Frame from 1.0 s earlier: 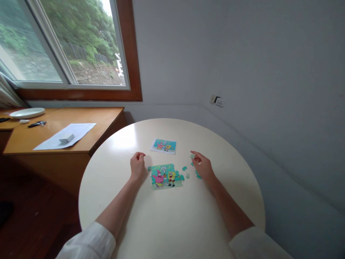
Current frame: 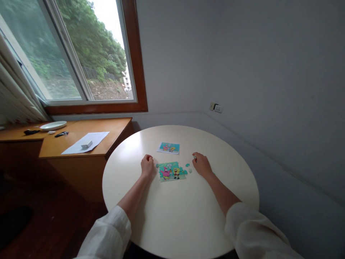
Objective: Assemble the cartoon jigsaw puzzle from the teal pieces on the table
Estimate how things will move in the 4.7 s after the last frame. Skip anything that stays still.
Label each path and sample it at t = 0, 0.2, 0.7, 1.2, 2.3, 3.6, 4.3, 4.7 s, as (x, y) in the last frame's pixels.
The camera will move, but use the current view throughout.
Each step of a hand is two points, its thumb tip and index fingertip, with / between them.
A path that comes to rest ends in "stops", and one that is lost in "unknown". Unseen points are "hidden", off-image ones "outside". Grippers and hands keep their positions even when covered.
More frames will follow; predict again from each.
left hand: (150, 158)/(153, 158) (151, 164)/(155, 162) (157, 170)/(160, 165) (157, 169)/(157, 162) (153, 169)/(155, 163) (156, 171)/(158, 163) (155, 169)/(158, 163) (155, 168)/(156, 162)

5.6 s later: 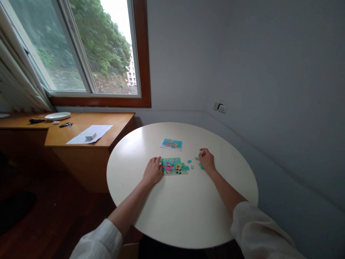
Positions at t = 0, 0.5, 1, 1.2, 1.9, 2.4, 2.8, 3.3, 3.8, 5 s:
pale teal jigsaw piece: (202, 153) (201, 152) (195, 154) (194, 155) (194, 154) (194, 155) (193, 155) (193, 156) (194, 156) (187, 160)
left hand: (161, 165)/(161, 158) (161, 166)/(161, 158) (160, 165)/(160, 157) (160, 165)/(160, 157) (160, 164)/(160, 157) (160, 164)/(160, 157) (160, 165)/(160, 157) (159, 165)/(160, 159) (168, 156)/(170, 154) (175, 161)/(178, 161)
right hand: (201, 154)/(199, 150) (200, 154)/(199, 150) (196, 155)/(192, 154) (196, 156)/(191, 154) (196, 155)/(191, 154) (196, 155)/(191, 154) (195, 155)/(191, 153) (193, 156)/(190, 155) (195, 155)/(193, 154) (189, 160)/(187, 158)

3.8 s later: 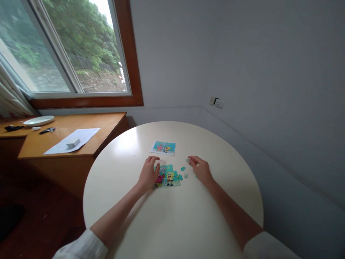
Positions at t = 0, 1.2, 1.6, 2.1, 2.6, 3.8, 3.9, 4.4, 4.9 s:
pale teal jigsaw piece: (188, 160) (180, 167) (180, 167) (180, 167) (180, 167) (175, 172) stops
left hand: (158, 164)/(160, 160) (167, 170)/(170, 169) (168, 170)/(172, 169) (168, 170)/(172, 168) (166, 169)/(170, 167) (174, 175)/(177, 169) stops
right hand: (189, 160)/(187, 158) (182, 167)/(180, 164) (183, 167)/(180, 164) (183, 167)/(180, 165) (183, 167)/(180, 165) (177, 171)/(178, 171) stops

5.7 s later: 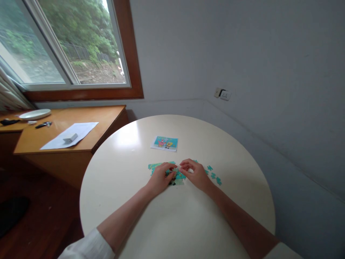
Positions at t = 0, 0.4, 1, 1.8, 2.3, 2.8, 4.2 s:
right hand: (179, 169)/(180, 166) (181, 167)/(182, 164) (181, 166)/(182, 163) (183, 163)/(184, 160) (185, 161)/(186, 158) (223, 148)/(224, 145) unknown

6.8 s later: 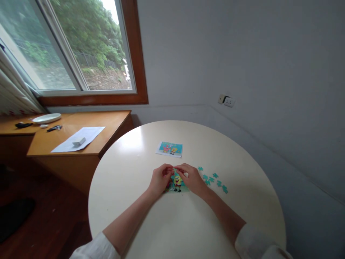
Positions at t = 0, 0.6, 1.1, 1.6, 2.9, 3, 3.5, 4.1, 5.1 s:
pale teal jigsaw piece: (174, 169) (183, 166) (184, 166) (184, 165) (190, 185) stops
left hand: (172, 172)/(174, 170) (171, 170)/(172, 170) (169, 172)/(173, 171) (169, 172)/(173, 171) (178, 184)/(178, 171) (178, 184)/(177, 171) unknown
right hand: (177, 170)/(172, 168) (185, 167)/(179, 164) (185, 166)/(182, 162) (185, 165)/(182, 161) (190, 185)/(190, 183) (190, 186)/(191, 184) (190, 186)/(192, 184) stops

